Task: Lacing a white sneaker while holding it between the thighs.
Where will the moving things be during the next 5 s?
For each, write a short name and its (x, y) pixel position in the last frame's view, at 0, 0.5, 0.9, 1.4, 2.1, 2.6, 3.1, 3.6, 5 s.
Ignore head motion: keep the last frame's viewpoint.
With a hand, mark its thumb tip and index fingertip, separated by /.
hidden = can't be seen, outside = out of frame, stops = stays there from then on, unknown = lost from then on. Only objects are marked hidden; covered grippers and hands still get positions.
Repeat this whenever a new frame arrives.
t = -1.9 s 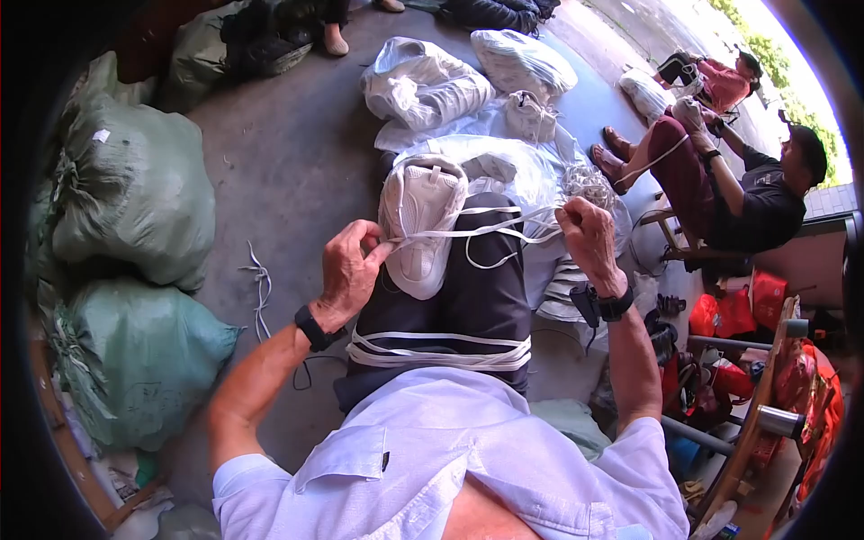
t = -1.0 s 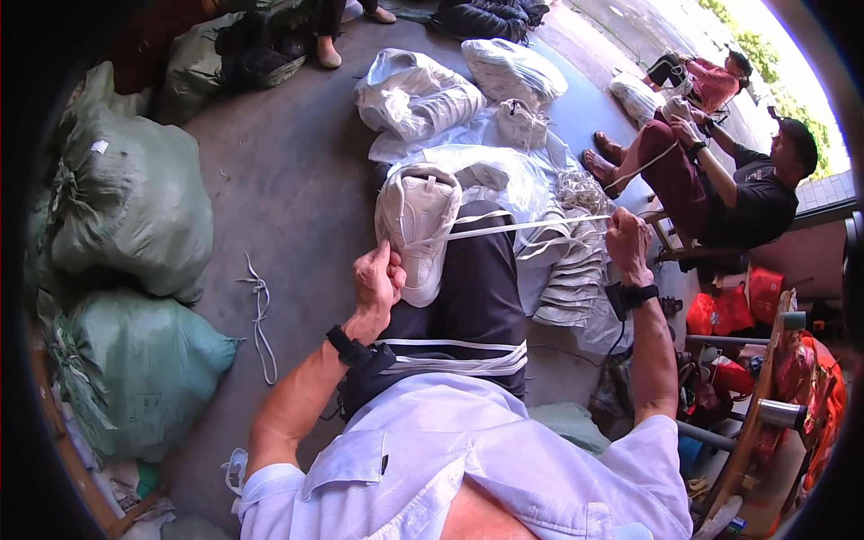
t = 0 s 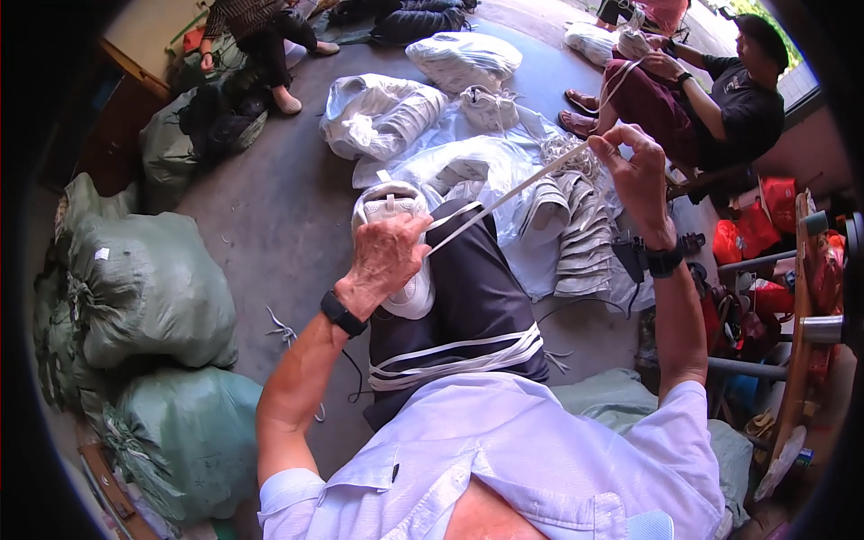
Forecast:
white shoelace: (452, 235) (422, 249) (411, 255) (404, 258) (400, 262) (392, 265) (395, 266) (394, 264) (419, 261)
left hand: (427, 239)/(425, 229) (278, 224)/(289, 220) (215, 272)/(221, 268) (134, 330)/(138, 321) (134, 372)/(135, 368) (250, 290)/(253, 278) (336, 270)/(345, 281) (365, 268)/(368, 276) (405, 236)/(399, 237)
right hand: (594, 140)/(603, 143) (638, 165)/(624, 158) (697, 168)/(689, 160) (741, 183)/(731, 175) (548, 184)/(540, 180) (425, 261)/(428, 257) (422, 260)/(427, 263) (416, 256)/(421, 254) (396, 193)/(403, 190)

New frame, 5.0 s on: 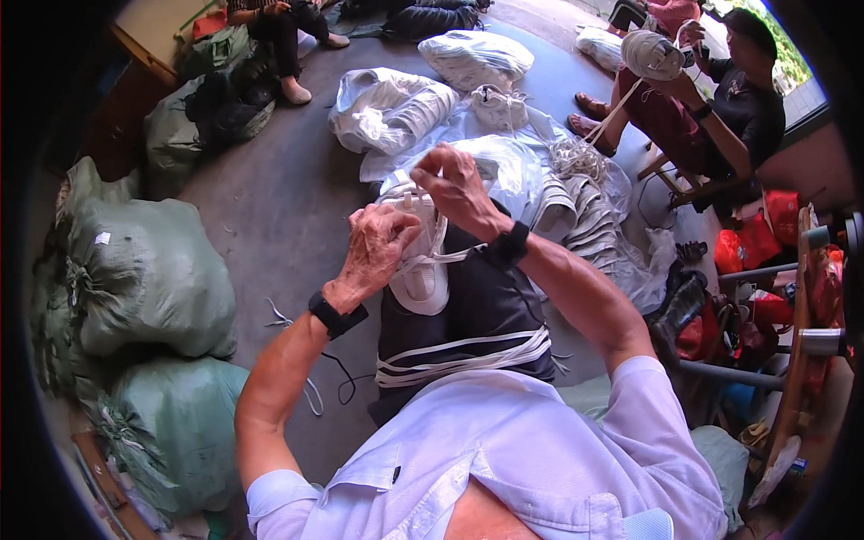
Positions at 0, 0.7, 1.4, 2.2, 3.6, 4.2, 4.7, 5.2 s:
white shoelace: (432, 256) (392, 264) (445, 250) (450, 251) (444, 254) (445, 254) (457, 246) (425, 255)
left hand: (419, 231)/(413, 232) (393, 198)/(395, 203) (396, 206)/(390, 191) (402, 248)/(392, 241) (398, 264)/(390, 271) (382, 260)/(386, 269) (403, 250)/(406, 257) (405, 229)/(412, 213)
right hand: (412, 188)/(418, 185) (418, 250)/(413, 241) (671, 181)/(674, 186) (669, 199)/(671, 202) (640, 208)/(641, 211) (654, 214)/(656, 218) (712, 222)/(713, 225) (454, 263)/(457, 257)

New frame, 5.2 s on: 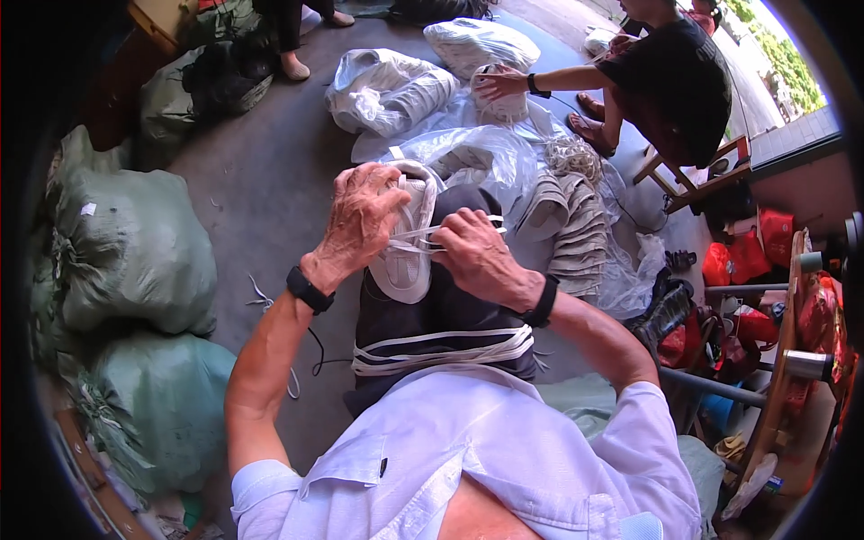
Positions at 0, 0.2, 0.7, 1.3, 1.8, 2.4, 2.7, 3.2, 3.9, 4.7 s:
white shoelace: (412, 240) (407, 240) (402, 240) (390, 236) (373, 238) (422, 233) (423, 237) (424, 237) (404, 236) (386, 236)
left hand: (393, 212)/(401, 196) (398, 213)/(400, 201) (394, 213)/(393, 204) (100, 228)/(98, 227) (141, 245)/(134, 239) (348, 229)/(368, 242) (333, 213)/(343, 219) (251, 231)/(260, 224) (130, 311)/(133, 295) (117, 343)/(116, 336)
right hand: (441, 251)/(445, 245) (426, 246)/(430, 238) (417, 247)/(427, 245) (432, 267)/(438, 252) (430, 239)/(430, 234) (628, 221)/(630, 222) (684, 245)/(685, 250) (694, 250)/(688, 256) (692, 201)/(686, 201) (436, 238)/(440, 232)

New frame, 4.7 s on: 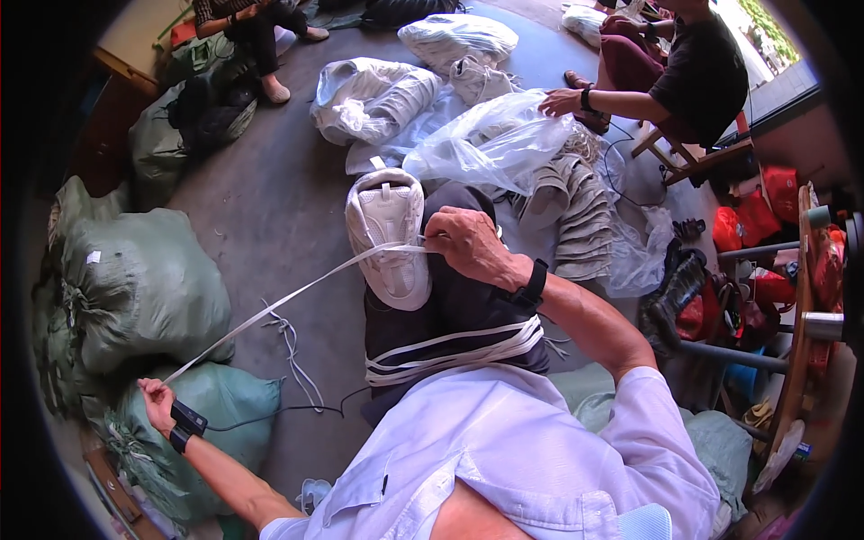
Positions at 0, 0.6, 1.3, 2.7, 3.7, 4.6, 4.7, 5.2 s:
white shoelace: (385, 247) (386, 247) (391, 250) (395, 249) (394, 250) (438, 233) (443, 228) (398, 245)
left hand: (139, 384)/(137, 378) (159, 347)/(158, 334) (361, 252)/(365, 258) (386, 239)/(378, 239) (372, 193)/(375, 199) (384, 208)/(381, 202) (390, 201)/(387, 196) (377, 197)/(379, 201)
right hand: (431, 243)/(434, 237) (421, 238)/(422, 235) (425, 243)/(425, 238) (405, 236)/(412, 236) (415, 233)/(404, 222) (689, 178)/(690, 182) (703, 184)/(705, 189) (423, 263)/(418, 248)

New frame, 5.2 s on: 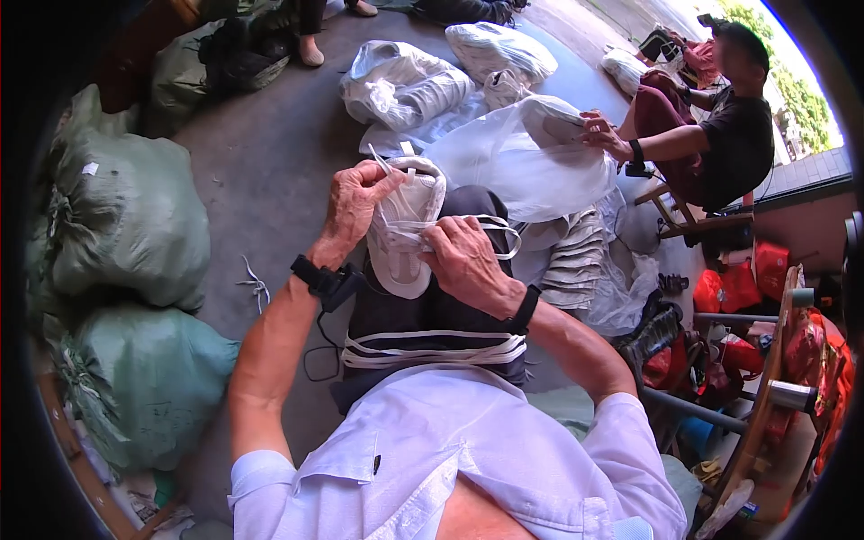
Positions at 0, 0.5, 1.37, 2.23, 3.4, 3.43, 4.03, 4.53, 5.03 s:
white shoelace: (409, 229) (417, 222) (390, 220) (405, 220) (413, 225) (417, 224) (397, 224) stops
left hand: (402, 177)/(401, 182) (310, 152)/(313, 149) (99, 201)/(101, 212) (59, 213)/(64, 213) (141, 164)/(143, 172) (141, 166)/(144, 173) (126, 242)/(132, 234) (276, 212)/(281, 207) (352, 210)/(356, 212)
right hand: (428, 253)/(428, 237) (479, 226)/(474, 215) (475, 230)/(468, 225) (618, 222)/(614, 220) (699, 230)/(697, 223) (699, 228)/(697, 222) (476, 199)/(475, 198) (441, 229)/(442, 232) (433, 226)/(435, 227)

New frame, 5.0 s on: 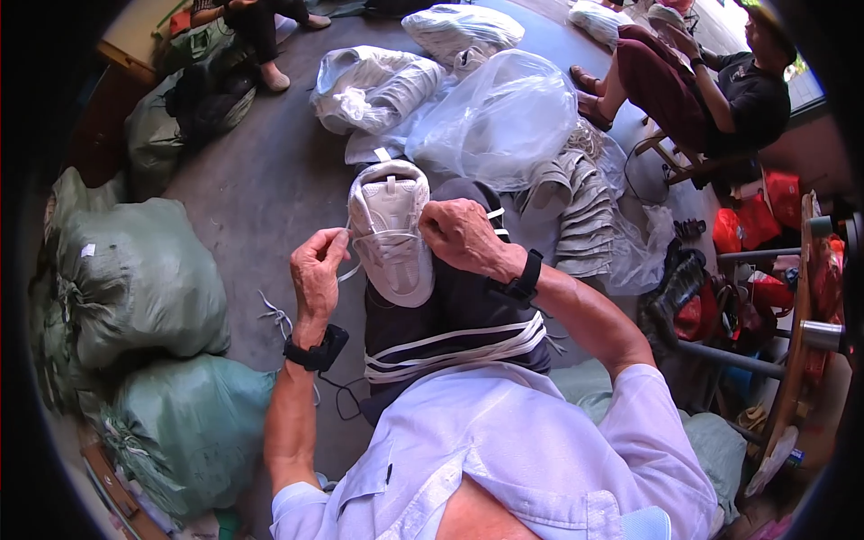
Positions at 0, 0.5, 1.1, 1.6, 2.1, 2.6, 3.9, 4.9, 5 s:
left hand: (342, 232)/(348, 232) (369, 249)/(371, 257) (365, 235)/(360, 224) (378, 228)/(371, 228) (382, 229)/(377, 225) (383, 195)/(375, 196) (385, 189)/(380, 191) (382, 181)/(385, 182) (381, 182)/(385, 183)
right hand: (427, 230)/(430, 229) (426, 228)/(428, 226) (431, 228)/(424, 212) (415, 229)/(422, 222) (410, 222)/(409, 219) (415, 210)/(413, 211) (430, 229)/(421, 219) (420, 227)/(411, 215) (418, 225)/(410, 215)

